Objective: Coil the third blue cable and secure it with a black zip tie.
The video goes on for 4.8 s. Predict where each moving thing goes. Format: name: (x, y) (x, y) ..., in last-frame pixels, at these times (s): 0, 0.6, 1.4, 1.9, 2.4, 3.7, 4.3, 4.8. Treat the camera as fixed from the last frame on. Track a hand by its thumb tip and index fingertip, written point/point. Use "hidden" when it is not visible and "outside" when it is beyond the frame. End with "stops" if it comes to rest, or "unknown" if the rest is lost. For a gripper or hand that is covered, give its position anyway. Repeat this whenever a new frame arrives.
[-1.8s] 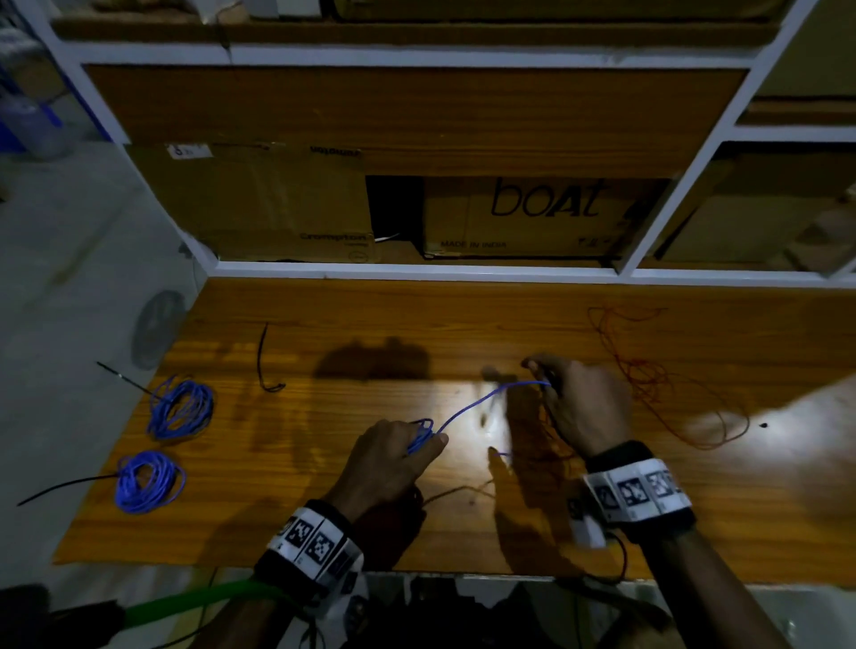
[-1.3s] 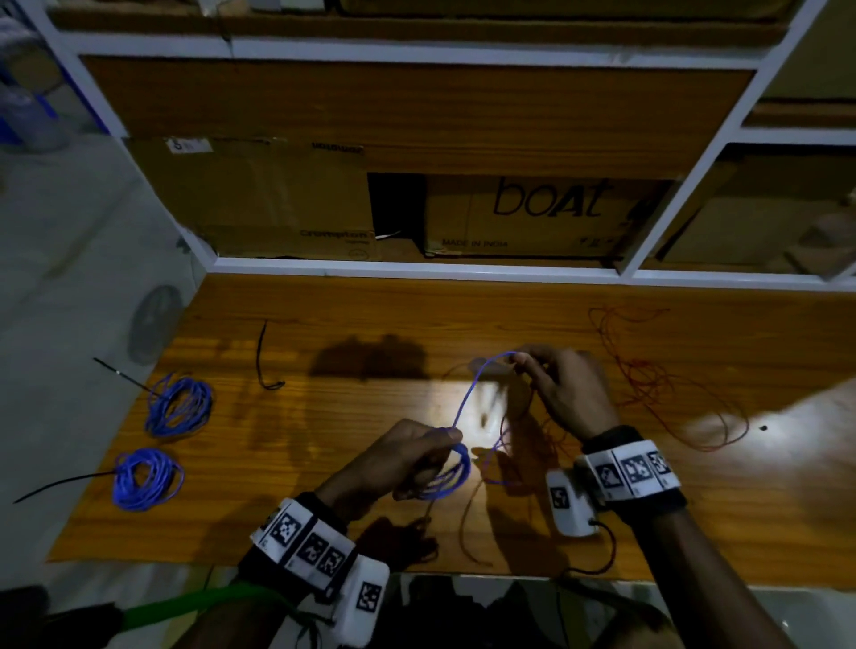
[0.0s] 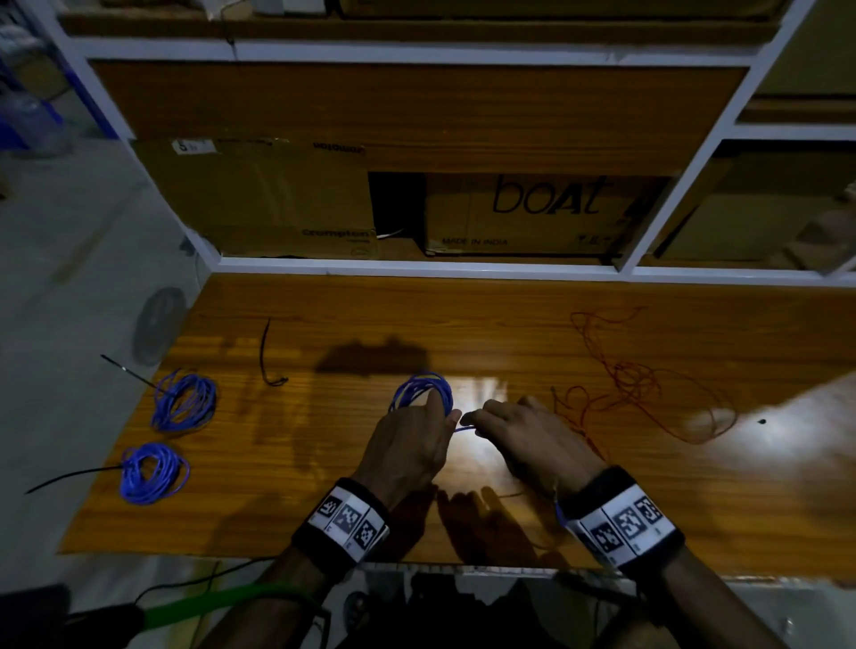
blue cable: (423, 396) (379, 412) (435, 480) (421, 380) (398, 381) (433, 443) (441, 430) (442, 410)
left hand: (459, 411)/(439, 410) (422, 426)/(386, 440) (464, 445)/(423, 477) (381, 343)/(413, 370) (398, 361)/(410, 351) (418, 398)/(426, 434) (419, 387)/(435, 415) (441, 387)/(445, 394)
right hand: (490, 435)/(466, 421) (558, 398)/(548, 396) (548, 318)/(563, 320) (486, 418)/(489, 418) (459, 452)/(449, 451) (445, 393)/(431, 406) (452, 396)/(434, 399) (453, 377)/(444, 388)

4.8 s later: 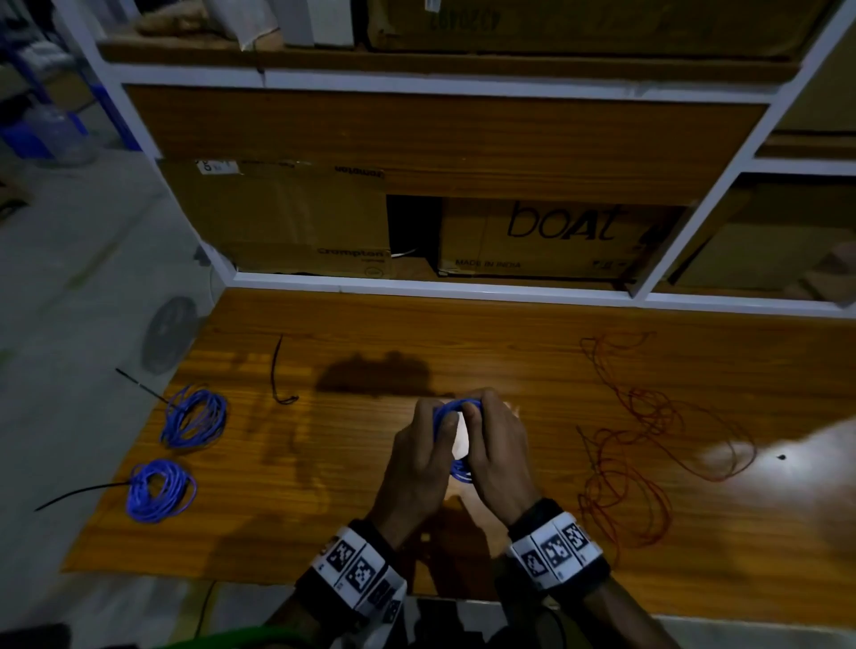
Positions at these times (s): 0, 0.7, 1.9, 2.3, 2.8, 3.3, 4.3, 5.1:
blue cable: (457, 439) (407, 424) (220, 452) (239, 445) (299, 434) (395, 448) (462, 450) (468, 470)
black zip tie: (273, 371) (273, 371) hidden (270, 370) (333, 356) (418, 392) (452, 430) (465, 423)
left hand: (457, 416)/(460, 422) (393, 406)/(410, 414) (184, 439)/(209, 470) (212, 431)/(228, 456) (272, 417)/(288, 450) (377, 423)/(381, 448) (454, 419)/(446, 440) (462, 436)/(470, 460)
right hand: (469, 405)/(459, 416) (409, 389)/(408, 404) (278, 390)/(287, 393) (308, 373)/(303, 381) (367, 360)/(358, 356) (490, 415)/(480, 427) (494, 468)/(485, 472) (494, 498)/(468, 473)

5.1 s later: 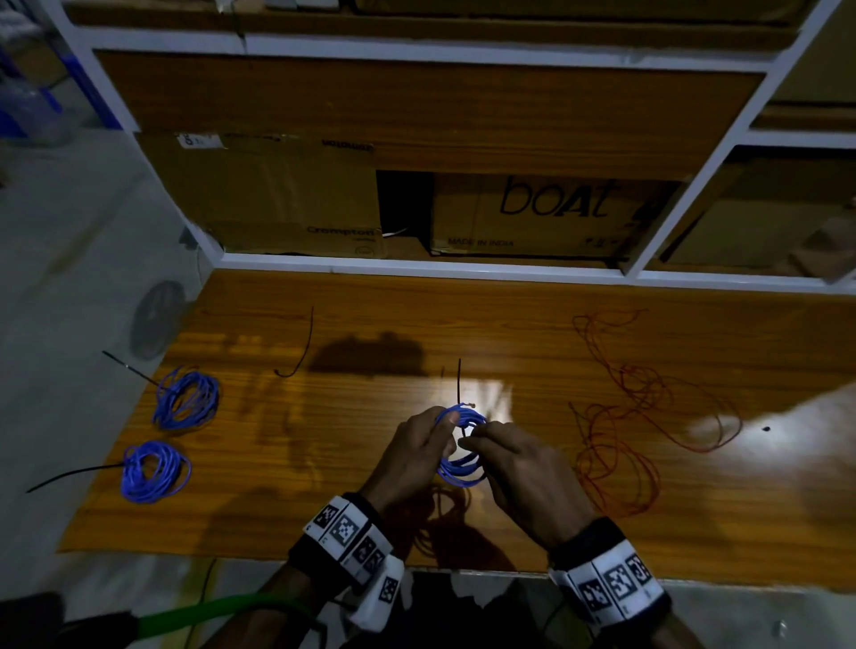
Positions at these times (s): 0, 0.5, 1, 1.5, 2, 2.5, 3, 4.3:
blue cable: (461, 446) (464, 448) (469, 464) (467, 472) (461, 471) (459, 472) (461, 474) (460, 461)
black zip tie: (459, 399) (456, 391) (460, 405) (464, 407) (463, 411) (461, 415) stops
left hand: (456, 413)/(463, 436) (457, 413)/(462, 413) (462, 429)/(461, 426) (461, 436)/(459, 436) (458, 438)/(456, 436) (457, 441)/(455, 436) (459, 442)/(468, 421) (451, 421)/(455, 424)
right hand: (487, 472)/(462, 448) (492, 468)/(459, 451) (490, 410)/(474, 401) (484, 403)/(497, 376) (481, 409)/(497, 373) (476, 413)/(489, 376) (473, 418)/(481, 384) (467, 429)/(471, 408)

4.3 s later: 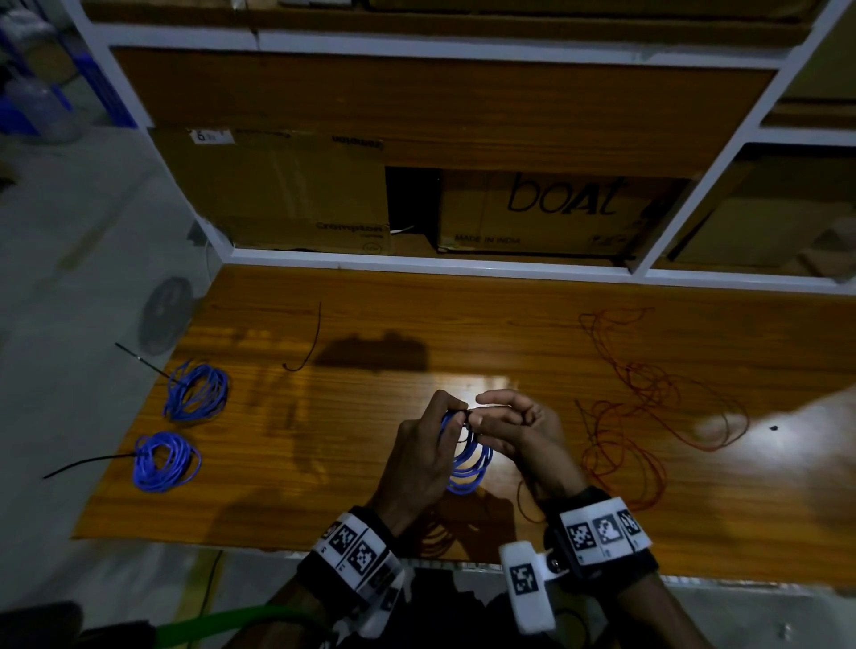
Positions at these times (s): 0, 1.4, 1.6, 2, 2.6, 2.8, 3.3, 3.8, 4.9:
black zip tie: (468, 413) (469, 391) (470, 390) (471, 394) (473, 395) (487, 374) (481, 375) (462, 389) (488, 346)
left hand: (459, 414)/(462, 417) (470, 399)/(476, 393) (472, 397)/(481, 387) (477, 405)/(480, 396) (468, 408)/(470, 419) (463, 409)/(467, 417) (460, 399)/(468, 408) (454, 392)/(467, 397) (469, 381)/(489, 399)
right hand: (474, 422)/(479, 401) (473, 391)/(473, 390) (477, 390)/(476, 387) (478, 388)/(475, 390) (484, 383)/(483, 388) (519, 345)/(519, 346) (486, 377)/(480, 356) (472, 383)/(459, 377) (484, 351)/(479, 383)

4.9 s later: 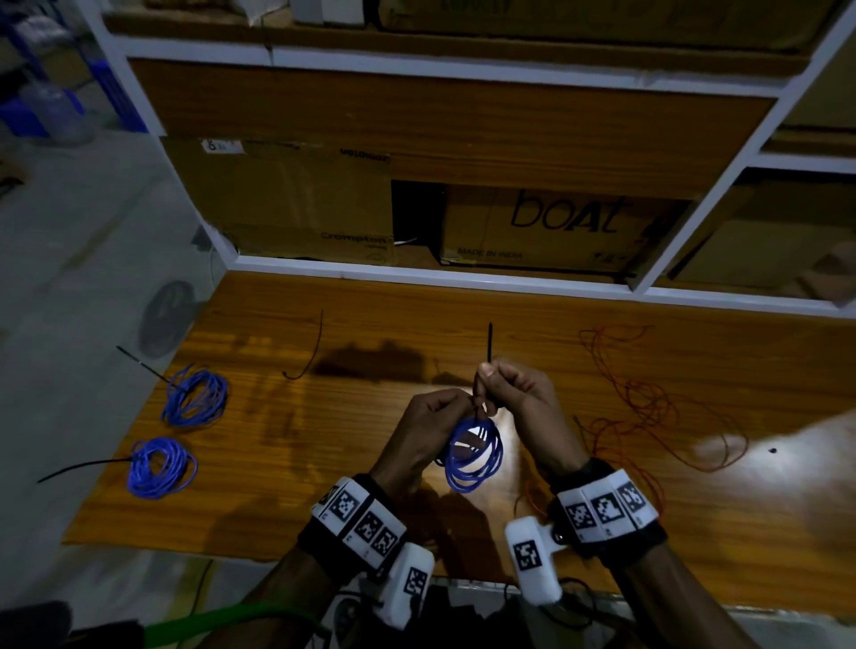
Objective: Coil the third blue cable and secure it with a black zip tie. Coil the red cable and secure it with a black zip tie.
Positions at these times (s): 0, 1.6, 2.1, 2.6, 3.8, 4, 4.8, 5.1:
blue cable: (472, 454) (245, 326) (237, 335) (227, 345) stops
black zip tie: (490, 361) (200, 293) (189, 311) (178, 329) stops
red cable: (642, 420) hidden hidden hidden (658, 431) (651, 441) (651, 418) (647, 420)
left hand: (469, 396)/(489, 414) (236, 347)/(246, 341) (222, 336)/(237, 335) (225, 346)/(241, 342) (511, 417)/(525, 422) (527, 441)/(536, 441) (556, 449)/(578, 433) (551, 461)/(563, 445)
right hand: (485, 366)/(479, 398) (254, 314)/(256, 311) unknown

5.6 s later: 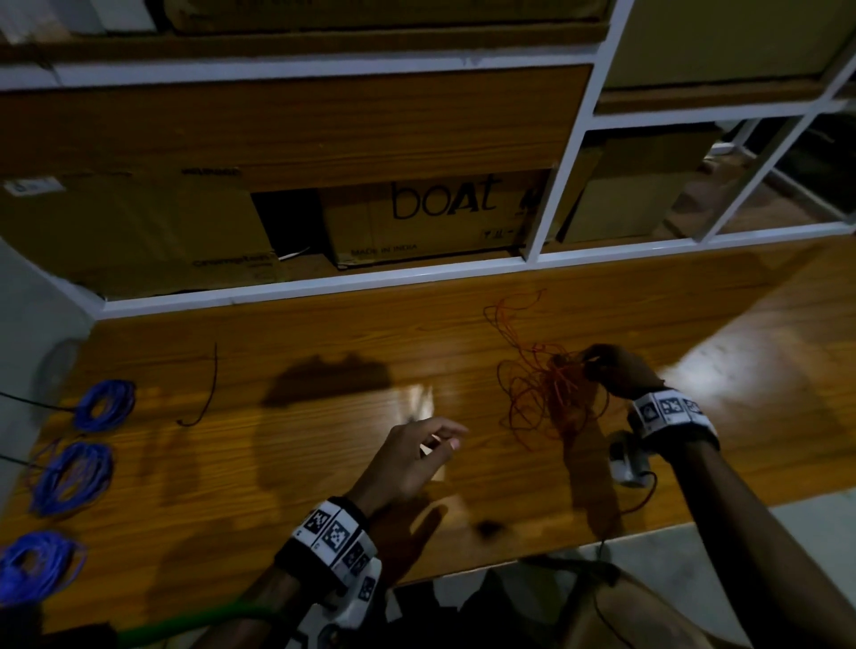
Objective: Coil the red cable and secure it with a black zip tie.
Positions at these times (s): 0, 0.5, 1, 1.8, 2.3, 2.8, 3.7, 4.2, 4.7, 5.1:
red cable: (539, 379) (537, 368) (526, 359) (556, 370) (496, 383) (427, 415) (440, 402) (412, 427) (396, 435) (396, 431)
left hand: (457, 440)/(468, 432) (449, 445)/(461, 440) (486, 455)/(519, 433) (506, 388)/(513, 391) (431, 338)/(438, 335) (394, 340)/(402, 338) (373, 500)/(377, 507) (330, 429)/(339, 430) (325, 384)/(338, 377) (330, 376)/(351, 366)
right hand: (588, 369)/(581, 365) (593, 344)/(582, 340) (590, 333)/(580, 324) (623, 370)/(620, 359) (657, 318)/(655, 309) (436, 392)/(436, 413) (488, 375)/(494, 390) (454, 399)/(450, 405) (425, 445)/(424, 446) (398, 460)/(396, 466)

